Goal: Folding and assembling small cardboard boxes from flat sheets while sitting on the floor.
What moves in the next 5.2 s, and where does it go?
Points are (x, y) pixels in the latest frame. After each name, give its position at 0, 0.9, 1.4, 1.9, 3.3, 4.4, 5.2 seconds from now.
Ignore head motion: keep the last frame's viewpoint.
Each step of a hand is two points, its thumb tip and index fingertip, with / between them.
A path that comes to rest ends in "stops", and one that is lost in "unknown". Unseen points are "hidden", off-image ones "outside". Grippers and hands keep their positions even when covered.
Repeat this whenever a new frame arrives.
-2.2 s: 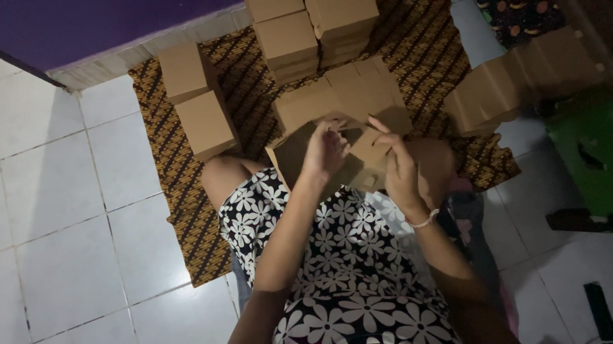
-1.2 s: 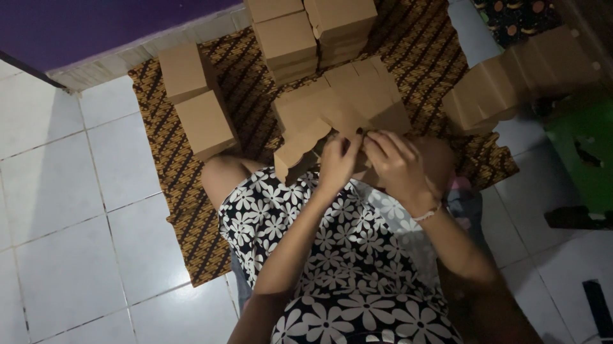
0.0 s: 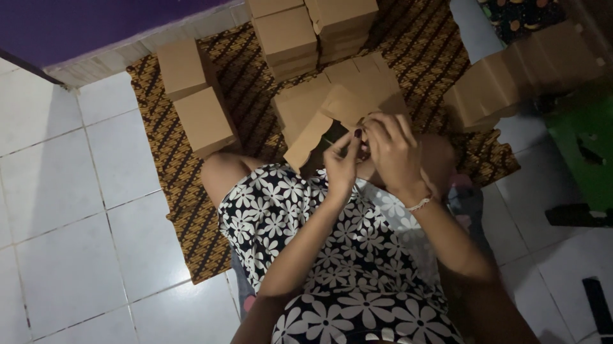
small brown cardboard box: (337, 134) (339, 133) (339, 132) (337, 132) (339, 135) (348, 140) (339, 105)
left hand: (357, 136)/(363, 133) (361, 145)/(356, 137) (357, 144)/(352, 135) (356, 142)/(352, 134) (350, 134)/(346, 125) (362, 144)/(358, 121) (337, 144)/(302, 129)
right hand: (364, 124)/(367, 124) (365, 122)/(367, 123) (366, 122)/(368, 122) (366, 119)/(368, 122) (358, 128)/(360, 132) (382, 130)/(393, 104) (373, 141)/(388, 114)

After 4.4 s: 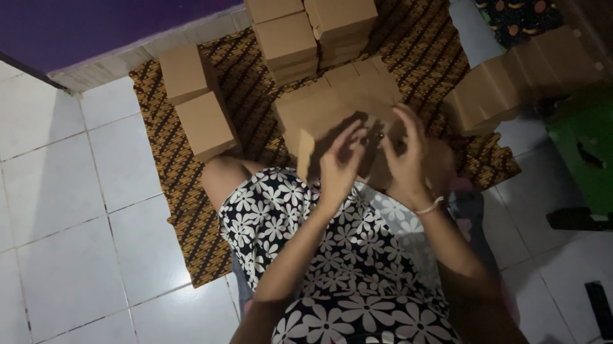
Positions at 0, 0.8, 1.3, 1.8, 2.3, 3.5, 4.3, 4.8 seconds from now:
small brown cardboard box: (350, 141) (340, 107) (372, 123) (367, 122) (358, 124) (327, 128) (324, 125) (345, 130)
left hand: (363, 146)/(359, 123) (338, 146)/(303, 131) (336, 155)/(320, 132) (332, 150)/(312, 127) (326, 154)/(292, 139) (313, 134)/(283, 130) (318, 136)/(283, 120) (343, 146)/(304, 122)
right hand: (383, 132)/(394, 106) (375, 143)/(390, 116) (418, 95)/(417, 87) (409, 97)/(413, 92) (390, 108)/(404, 94) (374, 162)/(365, 121) (365, 160)/(354, 121) (356, 157)/(375, 121)

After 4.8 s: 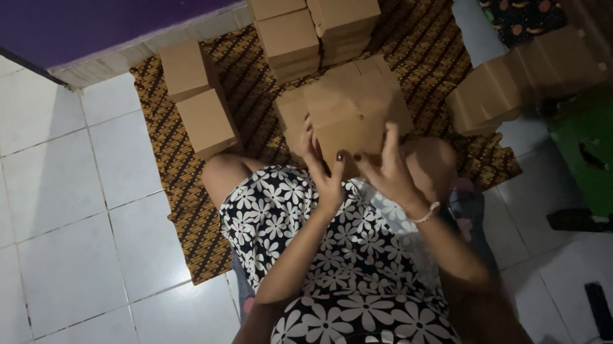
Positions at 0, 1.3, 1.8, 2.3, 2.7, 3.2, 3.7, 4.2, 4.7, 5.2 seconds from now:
small brown cardboard box: (347, 129) (350, 139) (343, 130) (340, 128) (338, 130) (303, 121) (301, 118) (251, 28) (254, 8) (254, 5)
left hand: (344, 146)/(305, 121) (355, 143)/(328, 130) (327, 160)/(320, 130) (318, 169)/(301, 113) (334, 144)/(299, 117) (284, 129)/(251, 110) (256, 145)/(246, 136) (296, 186)/(288, 180) (289, 185)/(287, 180) (289, 186)/(285, 179)
right hand: (357, 157)/(377, 121) (366, 156)/(386, 126) (339, 164)/(368, 116) (345, 162)/(363, 116) (335, 163)/(331, 152) (337, 149)/(353, 115) (324, 116)/(354, 113) (273, 22)/(290, 44) outside/(288, 20) outside/(280, 18)

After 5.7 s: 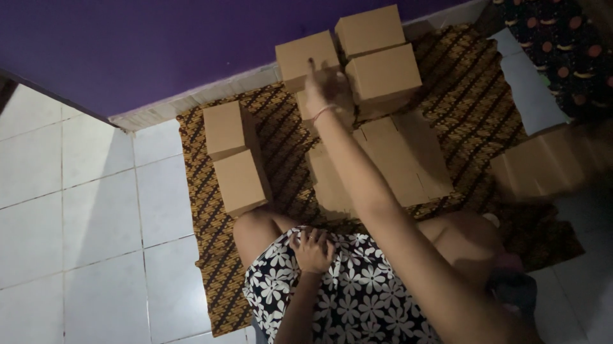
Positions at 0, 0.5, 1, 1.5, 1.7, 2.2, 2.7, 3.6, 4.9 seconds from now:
small brown cardboard box: (307, 60) (309, 58) (311, 51) (320, 57) stops
die-cut brown cardboard sheet: (385, 162) (385, 162) (385, 162) (385, 162) (385, 162) (385, 162) (385, 162) (381, 182) (450, 194)
left hand: (328, 239)/(326, 233) (329, 239)/(326, 232) (328, 239)/(326, 230) (328, 240)/(327, 232) (330, 240)/(328, 231) (330, 241)/(328, 236) (329, 242)/(326, 237) (331, 243)/(328, 240) (380, 186)/(359, 152)
right hand: (307, 56)/(329, 65) (290, 98)/(279, 81) (285, 96)/(280, 75) (315, 189)/(311, 167) (342, 209)/(340, 184) (348, 213)/(340, 192) (346, 206)/(339, 191) (350, 208)/(346, 200) (540, 199)/(551, 180)

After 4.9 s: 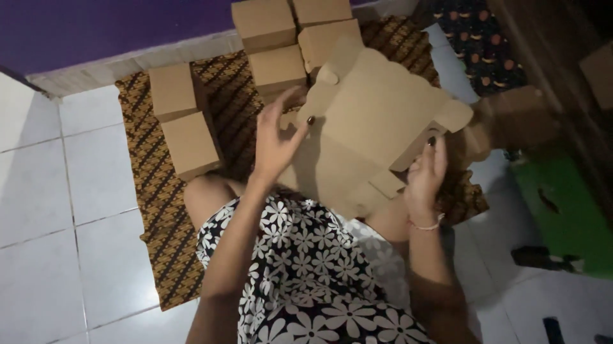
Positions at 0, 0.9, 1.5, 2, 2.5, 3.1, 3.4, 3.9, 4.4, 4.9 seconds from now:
die-cut brown cardboard sheet: (364, 129) (362, 174) (388, 161) (393, 165) (356, 156) (383, 162) (382, 142) (355, 151) (349, 152) (354, 144)
left hand: (310, 122)/(293, 93) (352, 148)/(363, 142) (366, 133)/(362, 120) (389, 128)/(394, 120) (402, 136)/(407, 128) (419, 162)/(407, 168) (408, 150)/(410, 159) (402, 148)/(407, 152) (395, 146)/(405, 150) (397, 147)/(408, 147)
right hand: (431, 143)/(439, 132) (412, 157)/(413, 151) (441, 129)/(452, 126) (437, 139)/(440, 141) (432, 134)/(429, 123) (415, 144)/(420, 139) (413, 133)/(417, 131) stops

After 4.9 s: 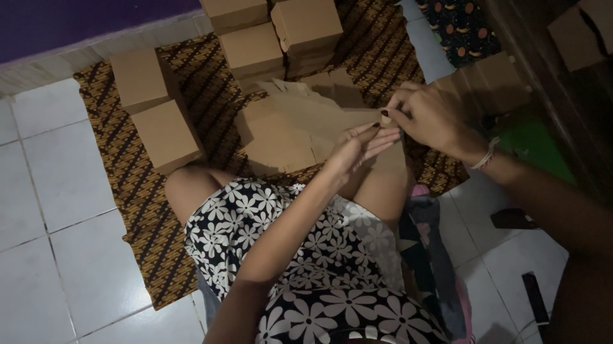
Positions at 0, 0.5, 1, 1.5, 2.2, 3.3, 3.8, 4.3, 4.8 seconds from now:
die-cut brown cardboard sheet: (333, 126) (324, 128) (320, 136) (299, 123) (350, 123) (339, 142) stops
left hand: (377, 126)/(388, 125) (374, 127)/(384, 124) (368, 126)/(376, 123) (353, 113)/(355, 119) (301, 119)/(303, 117) (335, 125)/(329, 119) (330, 127)/(330, 114) (333, 130)/(334, 112) (334, 133)/(336, 113)
right hand: (388, 110)/(395, 108) (384, 112)/(389, 109) (380, 116)/(385, 114) (372, 134)/(368, 124) (424, 131)/(440, 98) (370, 123)/(371, 117) (368, 119)/(370, 114) (362, 117)/(364, 115) (357, 124)/(361, 119)

